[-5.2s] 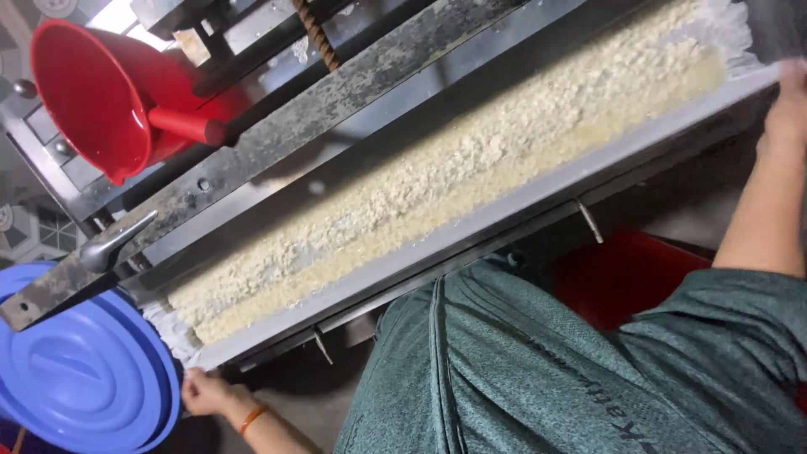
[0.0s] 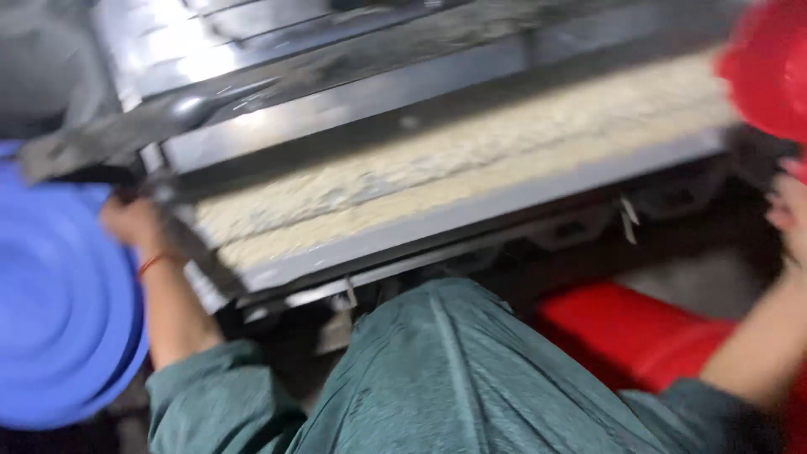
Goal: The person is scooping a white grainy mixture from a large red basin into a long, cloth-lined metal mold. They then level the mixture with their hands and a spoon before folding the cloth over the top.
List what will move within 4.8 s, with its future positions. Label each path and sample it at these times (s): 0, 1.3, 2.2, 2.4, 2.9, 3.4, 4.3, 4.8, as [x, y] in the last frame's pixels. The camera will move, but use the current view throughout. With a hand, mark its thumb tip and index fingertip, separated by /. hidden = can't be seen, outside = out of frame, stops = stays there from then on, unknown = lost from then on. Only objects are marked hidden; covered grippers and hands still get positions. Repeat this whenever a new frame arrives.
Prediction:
red plastic scoop: [772, 73] [613, 138] [306, 198] [335, 180] [194, 218] [197, 262] [156, 224] [107, 225]
round blue plastic lid: [23, 293] [23, 293] [23, 293] [23, 293] [23, 293] [23, 293] [32, 273] [9, 300]
white mold lining cloth: [460, 174] [476, 175] [440, 186] [465, 179] [425, 179] [408, 181] [420, 191] [420, 191]
left hand: [143, 194]/[145, 185] [180, 232]/[184, 236] [183, 237]/[189, 239] [182, 240]/[185, 239] [203, 232]/[200, 226] [195, 236]/[200, 230] [166, 360]/[125, 336] [113, 396]/[51, 377]
right hand: [777, 177]/[783, 163] [601, 196]/[621, 167] [353, 282]/[353, 239] [374, 265]/[370, 223] [261, 291]/[247, 256] [294, 308]/[244, 287] [195, 301]/[198, 293] [160, 261]/[165, 285]

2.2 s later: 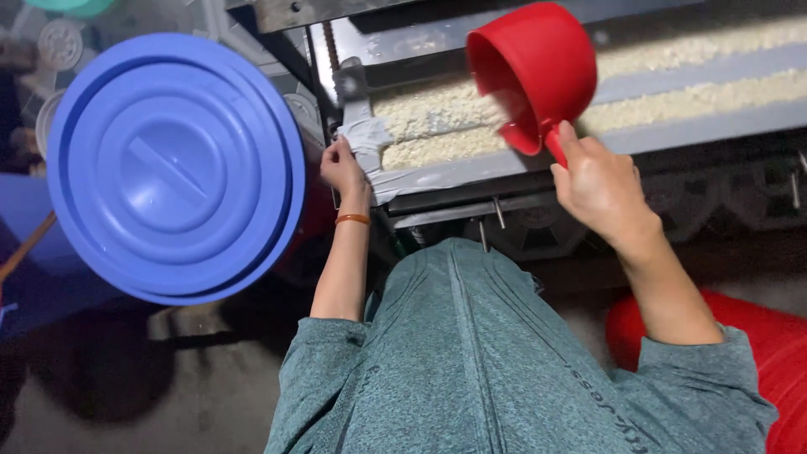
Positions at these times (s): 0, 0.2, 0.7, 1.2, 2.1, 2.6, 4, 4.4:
red plastic scoop: [532, 76] [574, 54] [428, 77] [401, 134] [407, 69] [342, 75] [232, 199] [222, 202]
round blue plastic lid: [170, 170] [170, 170] [170, 170] [170, 170] [175, 167] [165, 179] [190, 342] [206, 354]
white mold lining cloth: [618, 111] [652, 102] [595, 107] [579, 106] [591, 117] stops
left hand: [342, 138]/[344, 142] [339, 141]/[339, 143] [361, 136]/[353, 133] [360, 134]/[356, 134] [281, 269]/[255, 236] [253, 281]/[211, 246] [251, 405]/[231, 431] [264, 418]/[244, 446]
right hand: [559, 169]/[565, 125] [587, 152]/[594, 107] [471, 163]/[466, 124] [495, 187]/[452, 158] [417, 157]/[406, 159] [380, 120]/[372, 148] [245, 214]/[244, 195] [238, 202]/[247, 195]

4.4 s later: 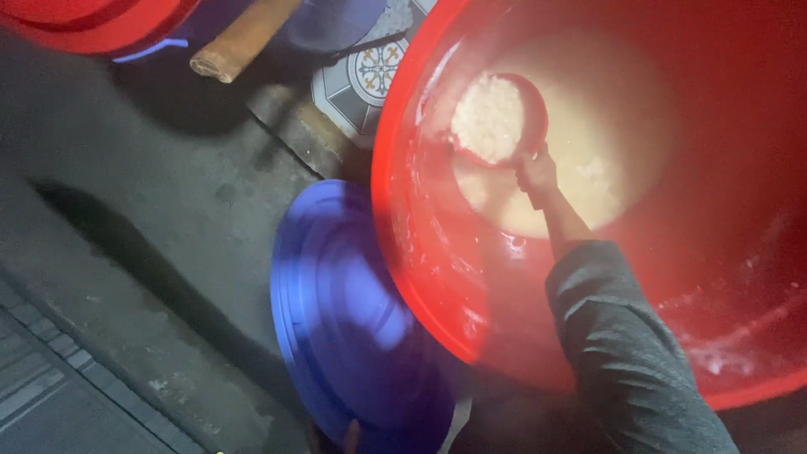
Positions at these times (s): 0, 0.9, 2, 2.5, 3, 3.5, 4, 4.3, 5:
red plastic scoop: [499, 121] outside outside outside outside outside outside outside outside
round blue plastic lid: [359, 322] [620, 237] [626, 197] [652, 230] stops
left hand: [357, 422]/[315, 412] outside [555, 388]/[603, 353] outside outside outside outside outside outside
right hand: [521, 154]/[529, 144] outside outside outside outside outside outside outside outside

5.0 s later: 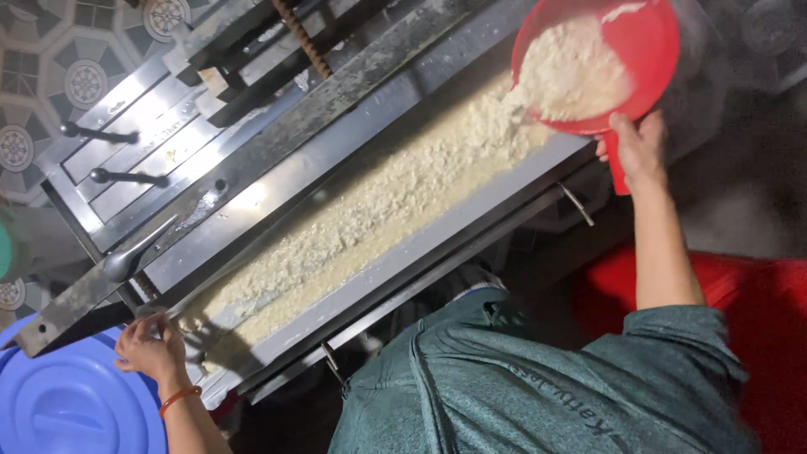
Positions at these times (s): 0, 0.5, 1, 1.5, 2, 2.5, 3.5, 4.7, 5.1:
red plastic scoop: [595, 61] [665, 47] [710, 45] [548, 112] [428, 158] [334, 209] [226, 293] [438, 169] [657, 74]
white mold lining cloth: [441, 170] [445, 172] [446, 177] [396, 210] [338, 255] [311, 287] [321, 263] [372, 237] [413, 200]
left hand: [164, 317]/[165, 313] [159, 324]/[157, 316] [155, 322]/[155, 314] [162, 310]/[171, 306] [162, 310]/[169, 305] [168, 314]/[175, 310] [175, 296]/[181, 293] [166, 318]/[167, 308] [161, 317]/[161, 310]
right hand: [613, 117]/[611, 119] [677, 93]/[695, 79] [711, 81]/[728, 73] [568, 162]/[568, 153] [460, 206]/[467, 195] [379, 246]/[385, 200] [278, 324]/[270, 276] [465, 228]/[464, 235] [656, 134]/[713, 103]

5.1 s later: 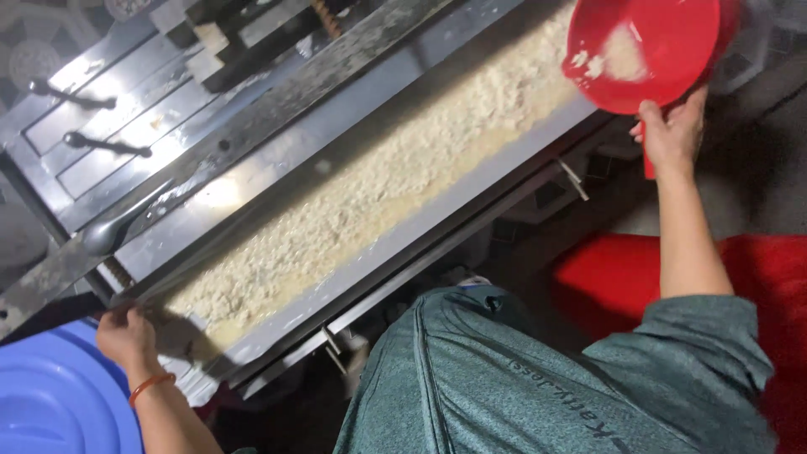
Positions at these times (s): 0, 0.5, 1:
red plastic scoop: [646, 48] [683, 33] [646, 13]
right hand: [645, 105]/[696, 74] [673, 79]/[756, 33] [664, 37]/[648, 42]

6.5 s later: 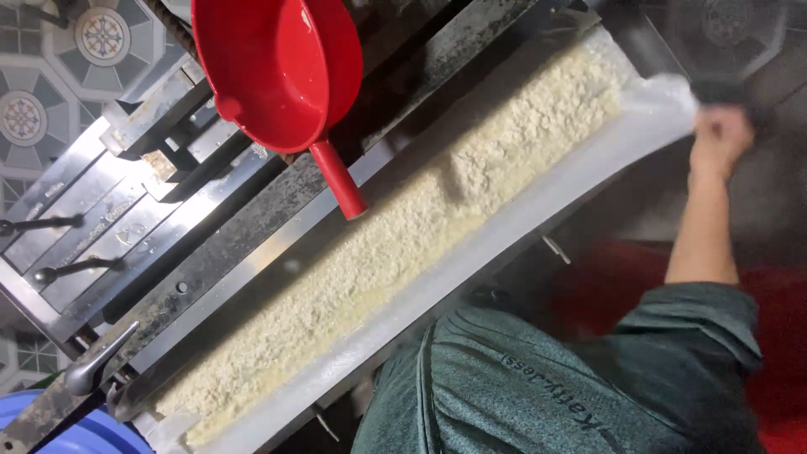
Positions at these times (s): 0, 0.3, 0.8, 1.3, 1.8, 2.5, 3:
white mold lining cloth: [410, 252] [415, 253] [415, 253] [455, 241] [439, 247] [463, 243] [480, 226]
right hand: [698, 105]/[700, 107] [692, 92]/[696, 83] [625, 57]/[625, 50] [611, 82]/[599, 75] [594, 126]/[587, 119] [662, 61]/[666, 39] [680, 119]/[674, 121]

